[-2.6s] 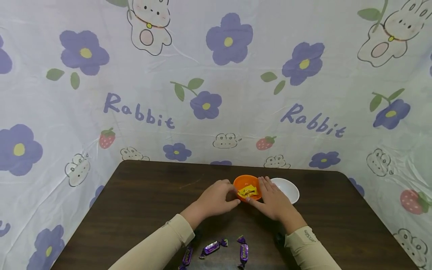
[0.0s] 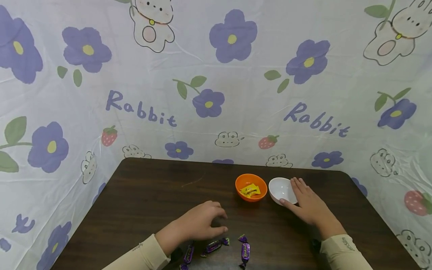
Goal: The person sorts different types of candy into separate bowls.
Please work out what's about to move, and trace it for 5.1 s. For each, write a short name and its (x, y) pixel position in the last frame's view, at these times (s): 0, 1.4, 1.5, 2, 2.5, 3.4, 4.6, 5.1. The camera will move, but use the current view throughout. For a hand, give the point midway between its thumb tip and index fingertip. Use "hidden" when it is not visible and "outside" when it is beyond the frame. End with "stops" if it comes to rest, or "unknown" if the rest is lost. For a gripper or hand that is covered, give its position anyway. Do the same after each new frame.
purple wrapped candy: (214, 247) (214, 247) (214, 247) (214, 245) (214, 245) (216, 245) (229, 231) (234, 227)
left hand: (230, 217) (225, 225) (223, 226) (221, 235) (218, 238) (218, 239) (231, 224) (236, 220)

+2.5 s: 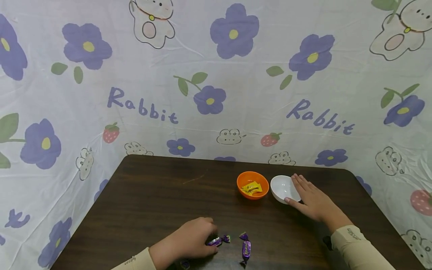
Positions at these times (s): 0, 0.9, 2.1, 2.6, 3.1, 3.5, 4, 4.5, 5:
purple wrapped candy: (215, 242) (217, 243) (230, 229) (235, 225) (240, 220) (243, 219) (246, 215) (252, 206) (261, 196)
left hand: (219, 236) (219, 237) (232, 222) (237, 218) (242, 214) (245, 213) (248, 209) (255, 202) (262, 194)

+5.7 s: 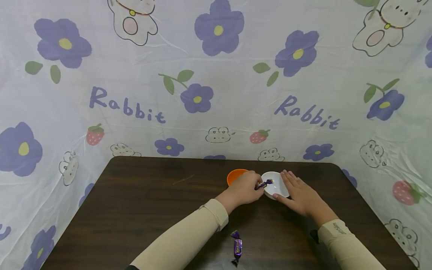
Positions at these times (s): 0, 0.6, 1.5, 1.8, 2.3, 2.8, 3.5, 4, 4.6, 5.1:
purple wrapped candy: (261, 186) (268, 186) (274, 190) stops
left hand: (262, 182) (267, 182) (264, 187) (261, 193) (257, 208) (249, 218) (240, 227) (239, 233) (236, 235) (233, 237)

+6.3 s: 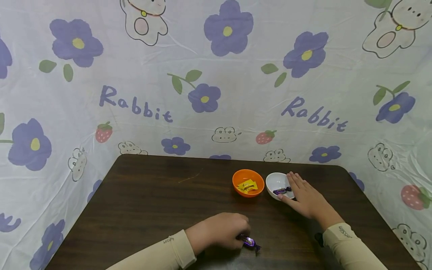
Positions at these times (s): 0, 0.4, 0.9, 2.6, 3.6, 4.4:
purple wrapped candy: (249, 242) (251, 220) (255, 207) (268, 189) (275, 188) (277, 191)
left hand: (243, 231) (247, 213) (251, 202) (263, 187) (270, 185) (269, 189)

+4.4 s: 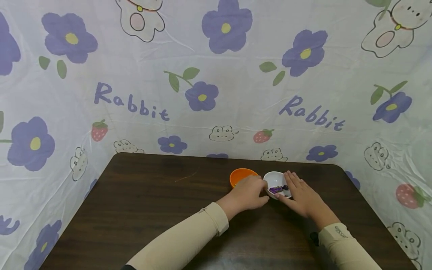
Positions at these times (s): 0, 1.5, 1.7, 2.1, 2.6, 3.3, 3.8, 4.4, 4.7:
purple wrapped candy: (182, 254) (182, 254) (182, 254) (182, 254) (182, 254) (185, 249) (187, 250) (196, 250) (202, 249)
left hand: (266, 188) (216, 219) (210, 221) (199, 227) (192, 239) (193, 242) (194, 244) (201, 244) (205, 241)

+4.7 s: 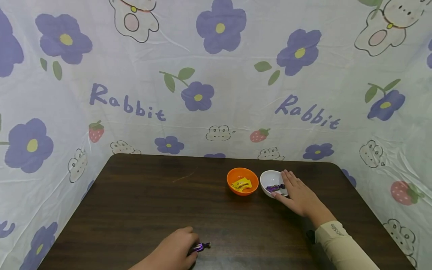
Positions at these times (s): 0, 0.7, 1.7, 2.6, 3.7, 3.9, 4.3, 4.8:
purple wrapped candy: (197, 248) (209, 245) (240, 233) (253, 212) (265, 189) (266, 188) stops
left hand: (203, 241) (214, 238) (241, 227) (253, 207) (261, 187) (260, 186) (263, 185) (265, 182)

